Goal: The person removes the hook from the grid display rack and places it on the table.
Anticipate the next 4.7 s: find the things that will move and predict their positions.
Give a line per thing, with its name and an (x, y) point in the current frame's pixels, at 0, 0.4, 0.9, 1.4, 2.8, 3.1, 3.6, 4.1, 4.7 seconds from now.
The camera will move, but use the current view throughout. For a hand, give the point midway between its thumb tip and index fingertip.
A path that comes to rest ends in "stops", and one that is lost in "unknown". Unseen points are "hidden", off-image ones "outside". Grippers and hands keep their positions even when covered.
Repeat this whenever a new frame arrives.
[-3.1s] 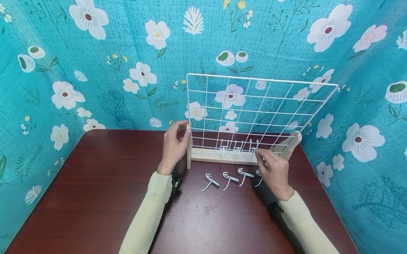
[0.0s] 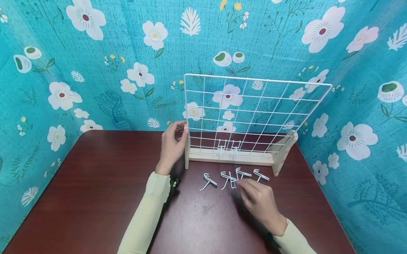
white metal hook: (233, 182) (232, 187) (232, 192) (230, 194) (223, 196) (222, 196) (218, 194) stops
right hand: (241, 185) (240, 190) (240, 194) (239, 195) (230, 209) (227, 212) (221, 210) stops

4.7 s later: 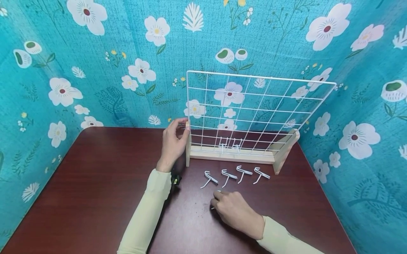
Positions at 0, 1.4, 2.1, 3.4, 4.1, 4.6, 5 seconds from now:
right hand: (220, 206) (236, 168) (240, 162) (244, 155) (243, 153) stops

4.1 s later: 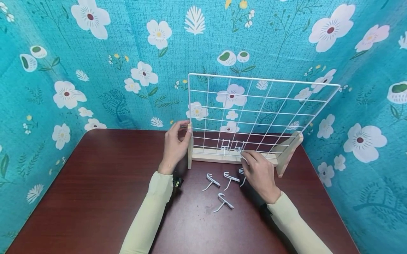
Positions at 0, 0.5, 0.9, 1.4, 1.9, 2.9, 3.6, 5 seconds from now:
white metal hook: (240, 147) (239, 147) (240, 146) (239, 147) (239, 147) (241, 146) (241, 156) (244, 177)
right hand: (246, 156) (245, 155) (244, 154) (244, 155) (243, 154) (246, 153) (246, 163) (253, 183)

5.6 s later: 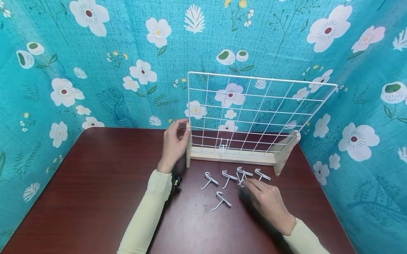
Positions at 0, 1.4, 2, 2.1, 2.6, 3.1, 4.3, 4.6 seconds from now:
white metal hook: (242, 181) (243, 189) (242, 186) (243, 185) (243, 185) (243, 187) (244, 193) (244, 193)
right hand: (249, 185) (251, 191) (246, 191) (246, 192) (248, 197) (246, 201) (240, 183) (238, 175)

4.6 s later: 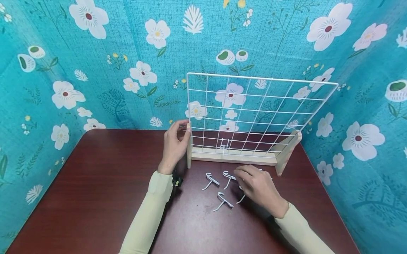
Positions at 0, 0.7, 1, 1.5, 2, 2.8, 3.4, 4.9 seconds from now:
right hand: (239, 175) (235, 165) (234, 163) (232, 159) (230, 156) (228, 154) stops

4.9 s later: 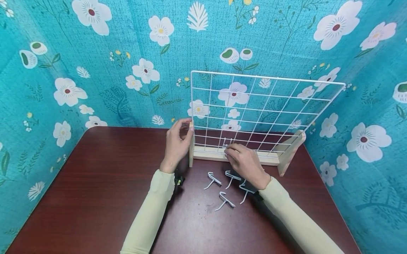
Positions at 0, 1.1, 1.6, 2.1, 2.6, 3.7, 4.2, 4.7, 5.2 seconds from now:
white metal hook: (228, 145) (227, 145) (227, 145) (229, 142) (231, 143) (240, 150) (245, 156) (248, 161) (253, 166)
right hand: (229, 153) (230, 152) (230, 150) (232, 148) (235, 150) (244, 158) (249, 162) (254, 166) (259, 172)

